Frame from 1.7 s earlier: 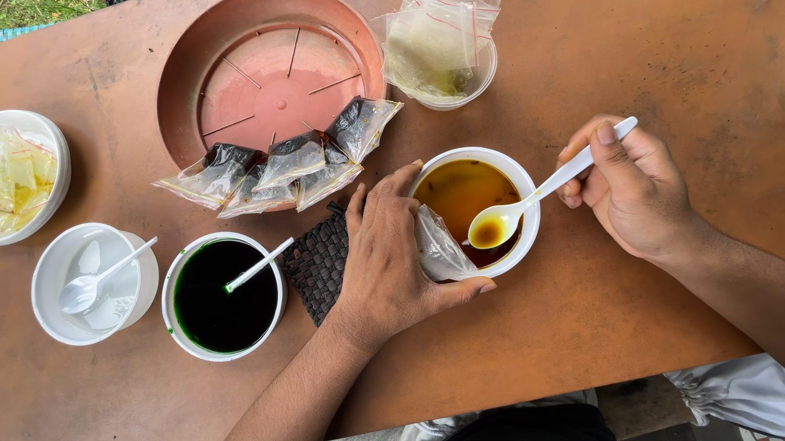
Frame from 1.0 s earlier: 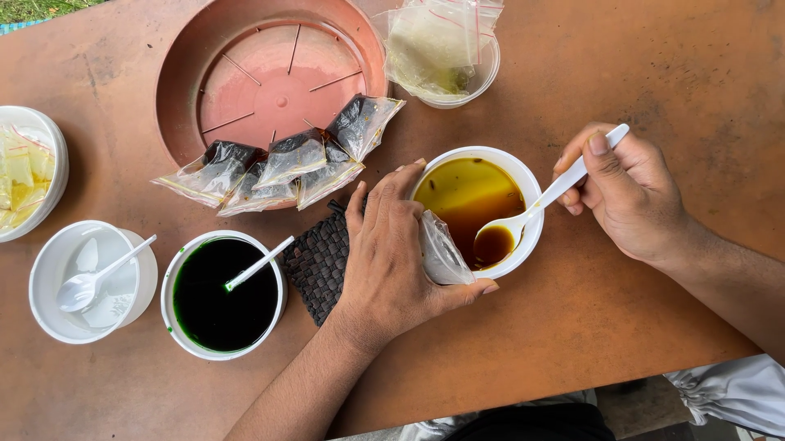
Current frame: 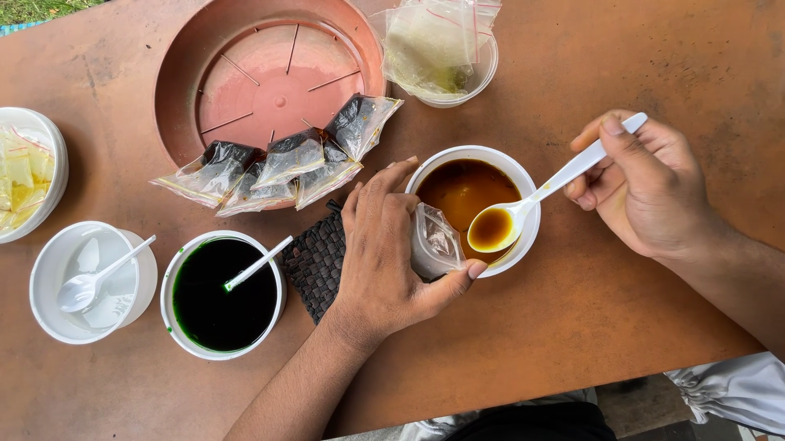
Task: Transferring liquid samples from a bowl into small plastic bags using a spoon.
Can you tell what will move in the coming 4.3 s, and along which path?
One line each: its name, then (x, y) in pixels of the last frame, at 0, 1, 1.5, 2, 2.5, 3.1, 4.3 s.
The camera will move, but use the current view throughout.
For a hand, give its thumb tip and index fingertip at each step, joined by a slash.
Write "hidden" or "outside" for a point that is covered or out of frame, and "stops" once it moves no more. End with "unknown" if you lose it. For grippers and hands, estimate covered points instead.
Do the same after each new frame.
white plastic spoon stained yellow: (556, 181) (547, 213) (524, 255) (525, 235) (551, 166) (552, 185) (561, 183)
left hand: (480, 267)/(421, 213) (484, 274)/(438, 222) (485, 275)/(437, 218) (478, 268)/(425, 213) (492, 286)/(414, 210) (491, 285)/(420, 214) (481, 269)/(424, 215)
right hand: (604, 118)/(580, 148) (600, 204)/(567, 192) (576, 260)/(528, 247) (606, 240)/(555, 240) (618, 106)/(582, 141) (602, 118)/(572, 157) (624, 111)/(598, 143)

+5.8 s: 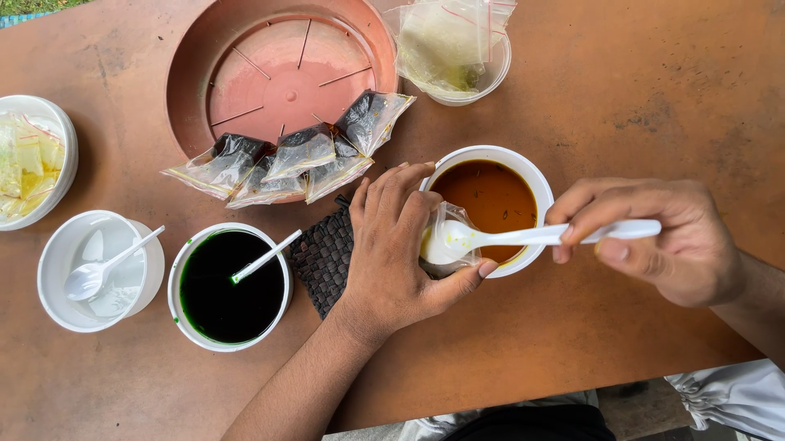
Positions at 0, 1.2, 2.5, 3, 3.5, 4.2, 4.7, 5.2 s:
white plastic spoon stained yellow: (537, 235) (537, 193) (549, 199) (549, 200) (556, 190) (573, 186) (574, 217) (554, 263)
left hand: (491, 265)/(442, 212) (506, 293)/(436, 184) (509, 289)/(437, 211) (507, 290)/(438, 209) (495, 273)/(433, 211) (486, 273)/(439, 214) (486, 270)/(442, 220) (491, 278)/(444, 220)
right hand: (605, 245)/(565, 241) (579, 145)/(549, 170) (590, 138)/(571, 167) (592, 140)/(572, 168) (606, 126)/(585, 153) (647, 145)/(616, 154) (640, 209)/(611, 196) (616, 285)/(576, 266)

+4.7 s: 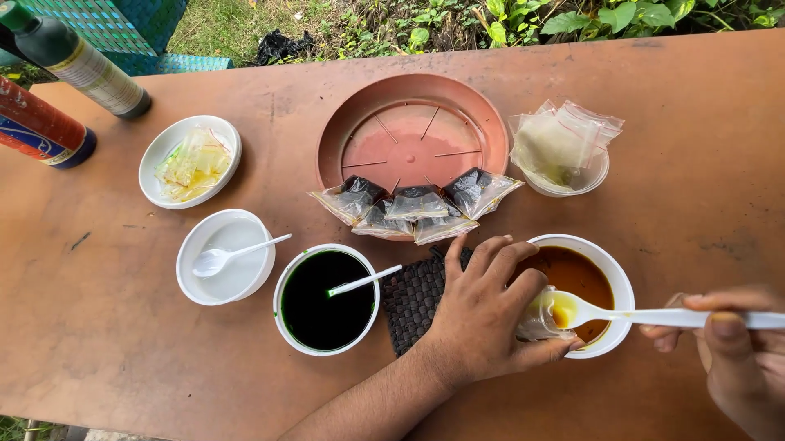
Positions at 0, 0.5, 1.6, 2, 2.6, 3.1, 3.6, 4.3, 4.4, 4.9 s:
white plastic spoon stained yellow: (656, 317) (637, 353) (636, 284) (639, 293) (639, 301) (643, 297) (672, 286) (646, 316) (643, 325) (661, 308)
white bowl of amber liquid: (570, 294) (570, 294) (570, 294) (578, 296) (584, 296) stops
left hand: (573, 341)/(537, 287) (578, 349)/(539, 288) (585, 376)/(528, 273) (583, 368)/(530, 278) (584, 368)/(529, 282) (586, 358)/(533, 280) (576, 340)/(535, 282) (579, 343)/(541, 284) (578, 342)/(541, 283) (571, 336)/(534, 282)
right hand: (726, 324)/(696, 306) (701, 387)/(659, 361) (701, 249)/(663, 270) (699, 252)/(661, 274) (690, 256)/(657, 280) (696, 249)/(662, 273) (753, 247)/(717, 264) (705, 328)/(661, 307) (695, 342)/(650, 318) (745, 316)/(696, 307)

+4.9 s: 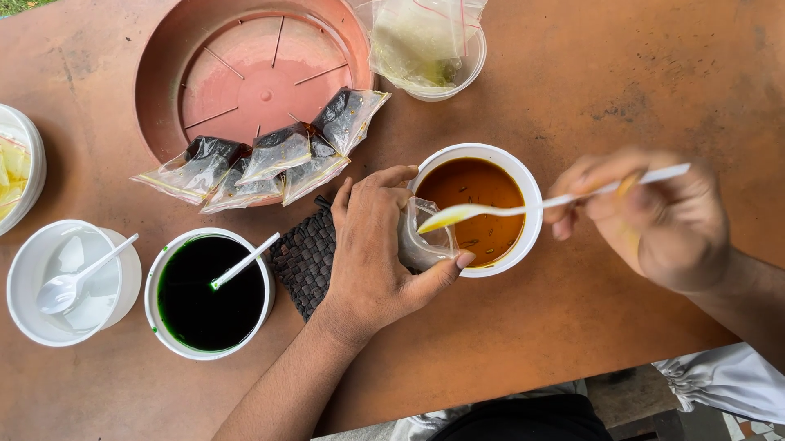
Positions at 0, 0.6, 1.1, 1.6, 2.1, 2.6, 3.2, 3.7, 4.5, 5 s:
white plastic spoon stained yellow: (547, 203) (547, 157) (543, 173) (544, 187) (534, 200) (541, 187) (561, 183) (534, 225) (516, 251) (574, 157)
left hand: (466, 258)/(420, 210) (488, 290)/(414, 206) (485, 285)/(415, 206) (485, 287)/(417, 208) (486, 290)/(415, 209) (473, 269)/(414, 215) (474, 269)/(423, 210) (476, 268)/(422, 209) (472, 267)/(418, 206) (475, 275)/(409, 214)
right hand: (625, 191)/(580, 193) (603, 121)/(560, 142) (595, 121)/(556, 152) (583, 130)/(550, 167) (565, 141)/(537, 181) (583, 128)/(560, 157) (624, 127)/(584, 153) (582, 231)/(539, 214) (558, 270)/(526, 269) (635, 134)/(593, 143)

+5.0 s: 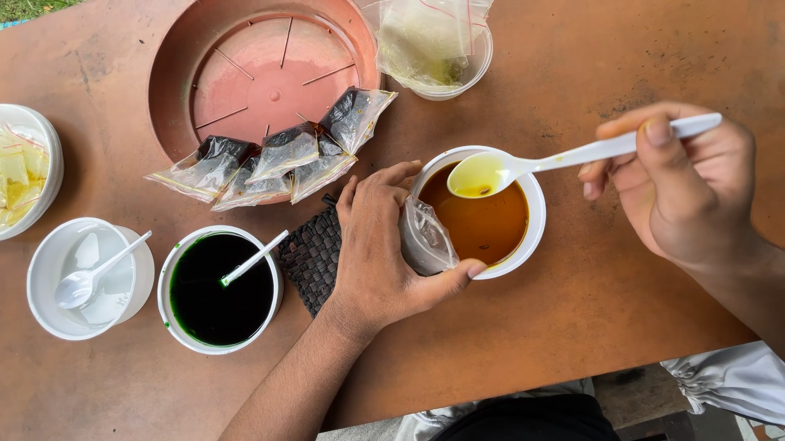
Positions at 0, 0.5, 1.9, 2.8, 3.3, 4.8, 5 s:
white plastic spoon stained yellow: (580, 154) (553, 171) (539, 202) (562, 174) (564, 178) (523, 253) (528, 236)
small clear plastic bag: (427, 238) (436, 240) (438, 249) (437, 239) (441, 240) (438, 239) (432, 233)
left hand: (481, 271)/(415, 211) (492, 286)/(421, 204) (493, 287)/(427, 204) (484, 271)/(427, 208) (487, 271)/(436, 212) (486, 270)/(428, 208) (479, 262)/(423, 210)
right hand: (642, 131)/(600, 140) (594, 124)/(560, 155) (555, 165)/(537, 190) (605, 121)/(581, 149) (612, 131)/(587, 153) (599, 264)/(525, 247) (611, 242)/(540, 239)

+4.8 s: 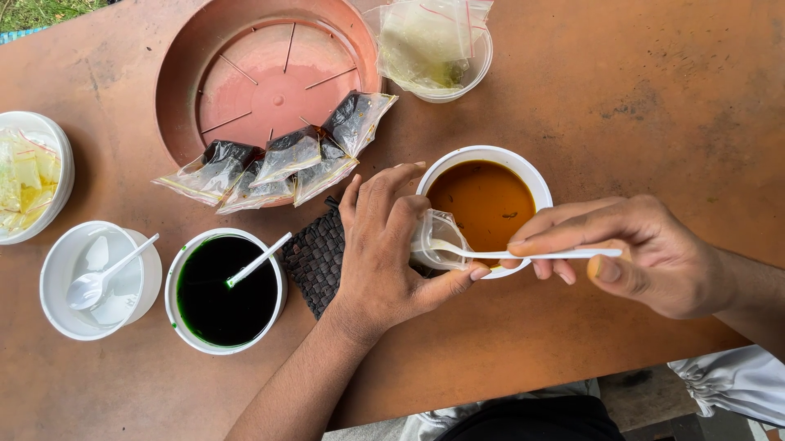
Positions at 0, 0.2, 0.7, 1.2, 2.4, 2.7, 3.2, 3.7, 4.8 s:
white plastic spoon stained yellow: (521, 255) (526, 238) (534, 198) (545, 156) (548, 191) (550, 195) (547, 196) (539, 195) (553, 189)
small clear plastic bag: (438, 241) (432, 235) (420, 232) (406, 234) (438, 244) stops
white bowl of amber liquid: (483, 212) (483, 212) (483, 212) (483, 212) (491, 214) (499, 213) (499, 213) (490, 212) (489, 215)
left hand: (486, 271)/(428, 210) (479, 264)/(423, 212) (465, 252)/(419, 213) (443, 248)/(408, 223) (494, 286)/(425, 214) (493, 285)/(429, 218) (493, 283)/(428, 217) (490, 280)/(425, 215) (498, 285)/(436, 212)
right hand: (596, 265)/(524, 249) (609, 244)/(539, 240) (623, 155)/(554, 177) (624, 108)/(569, 139) (608, 115)/(569, 156) (607, 118)/(566, 164) (595, 124)/(563, 170) (587, 127)/(559, 163) (632, 126)/(595, 155)

